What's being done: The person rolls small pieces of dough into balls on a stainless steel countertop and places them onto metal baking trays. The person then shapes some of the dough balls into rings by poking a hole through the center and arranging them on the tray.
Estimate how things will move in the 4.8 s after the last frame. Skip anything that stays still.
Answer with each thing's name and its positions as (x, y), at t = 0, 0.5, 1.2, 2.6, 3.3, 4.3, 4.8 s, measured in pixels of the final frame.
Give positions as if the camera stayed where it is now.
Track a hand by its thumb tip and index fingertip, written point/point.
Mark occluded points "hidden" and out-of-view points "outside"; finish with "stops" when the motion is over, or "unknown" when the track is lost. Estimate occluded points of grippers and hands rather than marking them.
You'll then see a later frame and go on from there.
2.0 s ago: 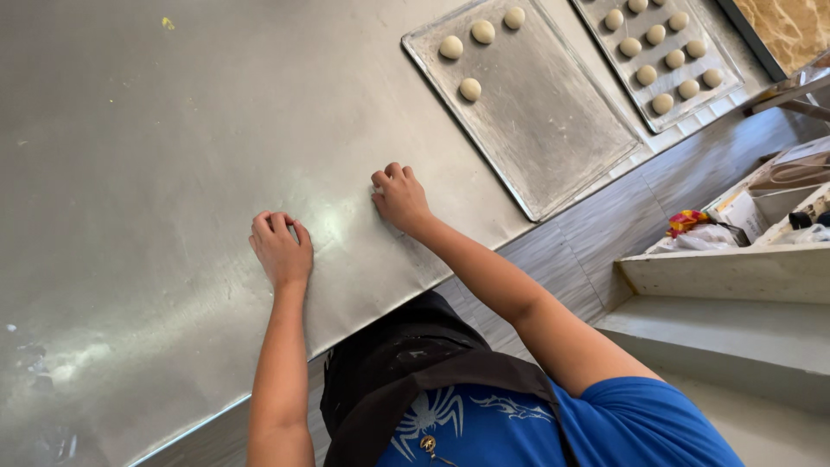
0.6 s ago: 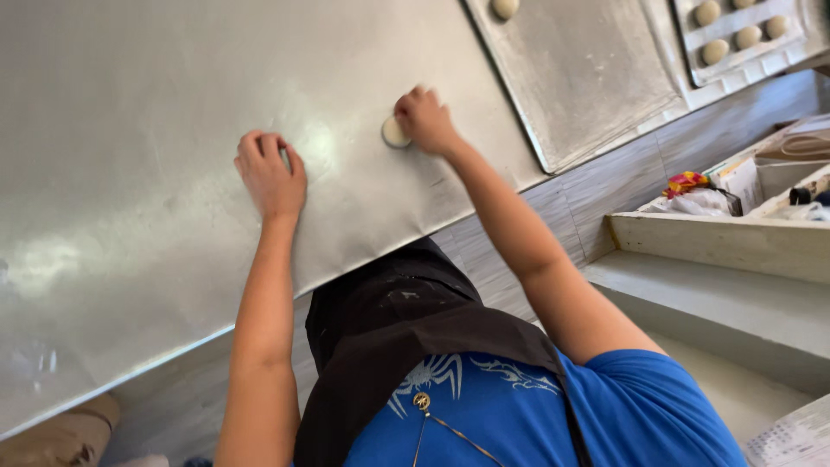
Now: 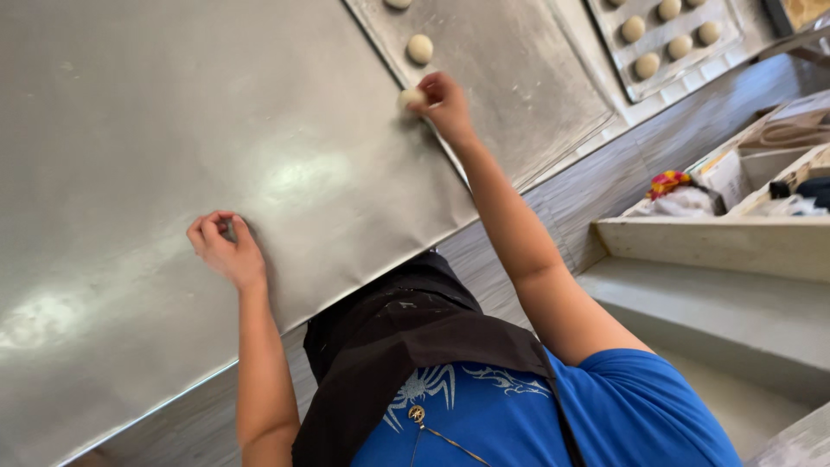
dough ball: (412, 100) (428, 57) (415, 58) (426, 94) stops
left hand: (236, 217)/(230, 217) (396, 184)/(393, 180) (403, 192)/(400, 188) (362, 213)/(400, 180) (348, 423)/(359, 310) (413, 338)/(387, 298) (444, 344)/(446, 316)
right hand: (409, 105)/(419, 86) (427, 58)/(434, 39) (402, 45)/(409, 27) (388, 252)/(355, 227) (426, 265)/(394, 258) (467, 327)/(412, 306) (467, 341)/(401, 325)

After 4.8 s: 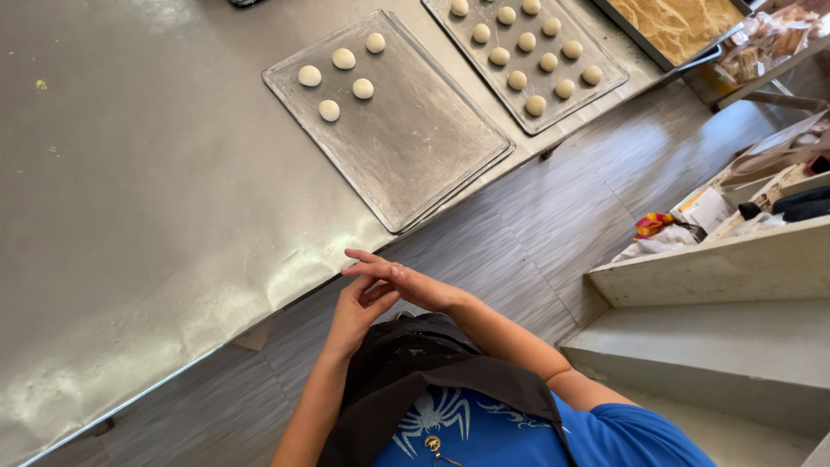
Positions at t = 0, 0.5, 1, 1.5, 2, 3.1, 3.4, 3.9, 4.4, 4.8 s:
piece of white dough: (536, 105) (536, 105) (536, 105) (536, 105) (536, 105) (508, 19) outside outside outside outside
left hand: (394, 294)/(395, 271) (383, 263)/(378, 258) (357, 246)/(348, 245) (360, 208)/(351, 208) (458, 92)/(486, 88) (507, 29)/(498, 22) (514, 20)/(502, 10) (519, 24)/(514, 13) outside (485, 17)/(494, 6)
right hand: (396, 269)/(346, 274) (381, 250)/(336, 264) (344, 233)/(307, 253) (399, 161)/(380, 156) (472, 112)/(460, 98) (512, 32)/(512, 16) (525, 15)/outside (542, 2)/outside (550, 14)/(537, 24) outside

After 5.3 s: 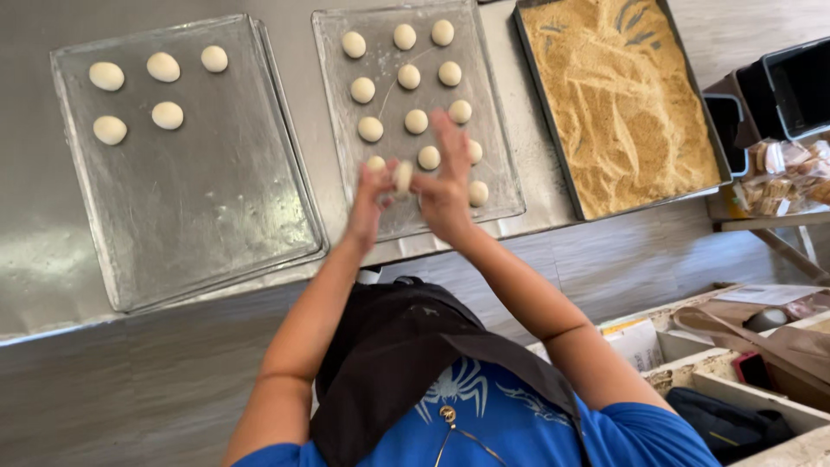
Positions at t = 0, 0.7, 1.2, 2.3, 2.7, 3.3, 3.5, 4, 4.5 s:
piece of white dough: (402, 179) (339, 181) (333, 130) stops
piece of white dough: (433, 184) (408, 185) (405, 191) (385, 173) (394, 153) (402, 160) (401, 158) (409, 191) (409, 191)
piece of white dough: (477, 193) (477, 193) (477, 193) (477, 193) (477, 193) (438, 161) (439, 161) (421, 171) (442, 175)
left hand: (365, 165)/(394, 158) (352, 189)/(339, 164) (390, 196)/(383, 165) (325, 123)/(366, 109) (334, 107)/(377, 120) (391, 152)/(381, 125) (394, 150)/(387, 131) (414, 164)/(414, 147) (422, 180)/(426, 165)
right hand: (416, 180)/(405, 177) (388, 183)/(392, 170) (391, 192)/(408, 170) (392, 177)/(383, 185) (408, 157)/(395, 154) (428, 159)/(434, 149) (431, 163)/(448, 150) (418, 163)/(430, 130) (446, 144)/(433, 134)

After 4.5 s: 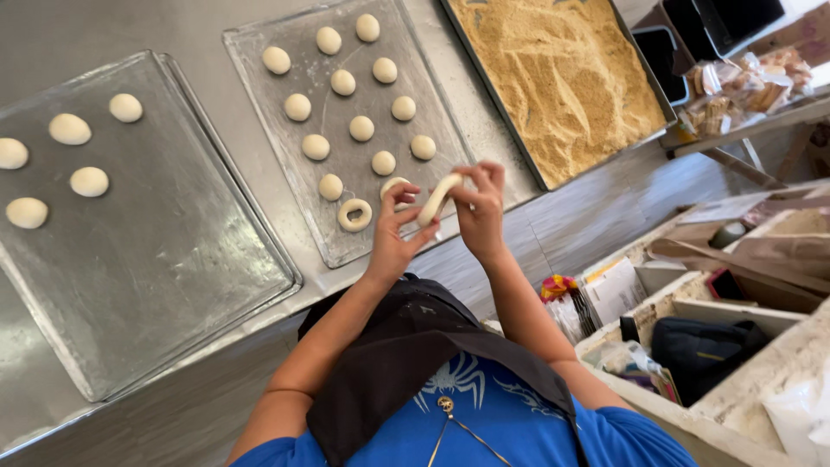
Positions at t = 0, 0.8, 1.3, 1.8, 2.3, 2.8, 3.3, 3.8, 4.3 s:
piece of white dough: (440, 198) (415, 187) (426, 194) (455, 200) stops
piece of white dough: (423, 147) (423, 147) (423, 147) (474, 150) (511, 111) (438, 137) (433, 134) (420, 155) (443, 166)
piece of white dough: (383, 162) (383, 162) (383, 162) (383, 162) (383, 162) (383, 162) (379, 172) (375, 181) (397, 181)
left hand: (435, 231)/(434, 215) (388, 187)/(398, 174) (424, 198)/(413, 177) (464, 161)/(452, 143) (488, 133)/(482, 107) (412, 156)/(416, 125) (420, 147)/(424, 144) (379, 177)/(364, 163) (400, 190)/(381, 180)
right hand: (450, 193)/(436, 189) (437, 192)/(423, 181) (439, 193)/(442, 183) (466, 167)/(463, 139) (506, 137)/(509, 125) (457, 164)/(445, 169) (463, 148)/(448, 143) (424, 152)/(420, 145) (402, 189)/(399, 163)

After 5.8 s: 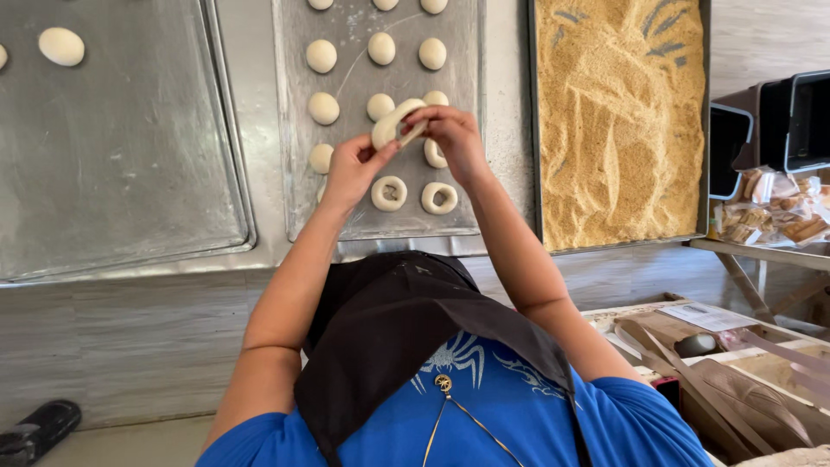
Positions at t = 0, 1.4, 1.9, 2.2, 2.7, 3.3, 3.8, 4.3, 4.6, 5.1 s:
piece of white dough: (399, 125) (386, 149) stops
piece of white dough: (320, 158) (365, 160) (354, 158) (339, 162) (344, 149) (329, 146) stops
piece of white dough: (323, 108) (323, 108) (323, 108) (323, 108) (323, 108) (359, 111) (396, 129) (363, 123) (341, 130) (334, 104)
left hand: (390, 141)/(394, 135) (367, 163)/(349, 153) (282, 160)/(314, 109) (269, 130)/(334, 116) (343, 144)/(332, 134) (362, 118)/(347, 107) (396, 134)/(377, 103) (285, 90)/(339, 69) (282, 69)/(344, 64) (326, 107)/(318, 95)
right hand: (433, 129)/(414, 124) (384, 179)/(381, 183) (392, 168)/(356, 154) (366, 189)/(357, 194) (364, 152)/(367, 136) (381, 132)/(405, 88) (411, 148)/(410, 136) (389, 160)/(377, 164) (371, 165)/(353, 173) (353, 110)/(359, 87)

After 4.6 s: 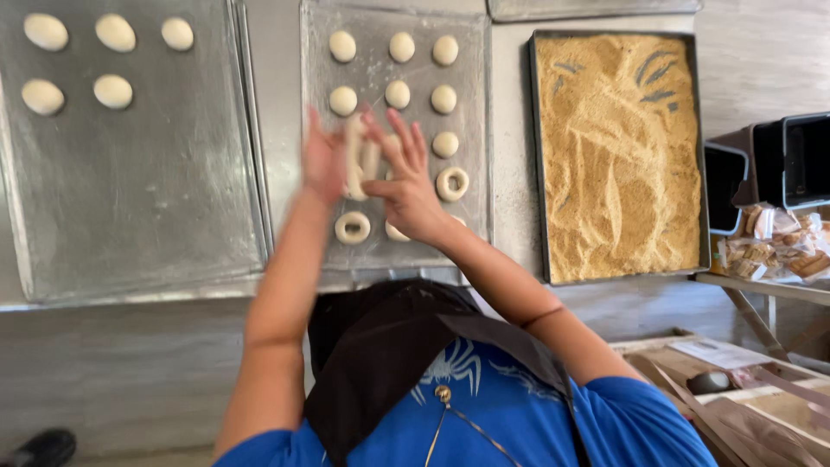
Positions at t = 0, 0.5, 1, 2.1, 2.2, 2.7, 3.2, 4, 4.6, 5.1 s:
piece of white dough: (361, 158) (351, 134) (348, 125) stops
piece of white dough: (392, 145) (394, 143) (395, 142) (447, 146) (439, 140) (377, 143) (408, 126) (394, 130) stops
piece of white dough: (445, 144) (445, 144) (445, 144) (445, 144) (445, 144) (445, 144) (438, 146) (429, 148) (438, 174) (450, 163)
left hand: (309, 101)/(365, 99) (344, 137)/(337, 126) (373, 153)/(364, 133) (427, 188)/(430, 177) (399, 163)/(415, 144) (322, 106)/(369, 121) (396, 130)/(390, 122) (426, 160)/(421, 142) (429, 199)/(430, 180) (415, 153)/(442, 154)
right hand: (385, 191)/(368, 198) (370, 141)/(376, 120) (395, 158)/(405, 135) (448, 146)/(440, 140) (435, 147)/(427, 141) (395, 179)/(386, 179) (416, 138)/(428, 122) (429, 161)/(445, 143) (454, 185)/(447, 186) (448, 151)/(443, 157)

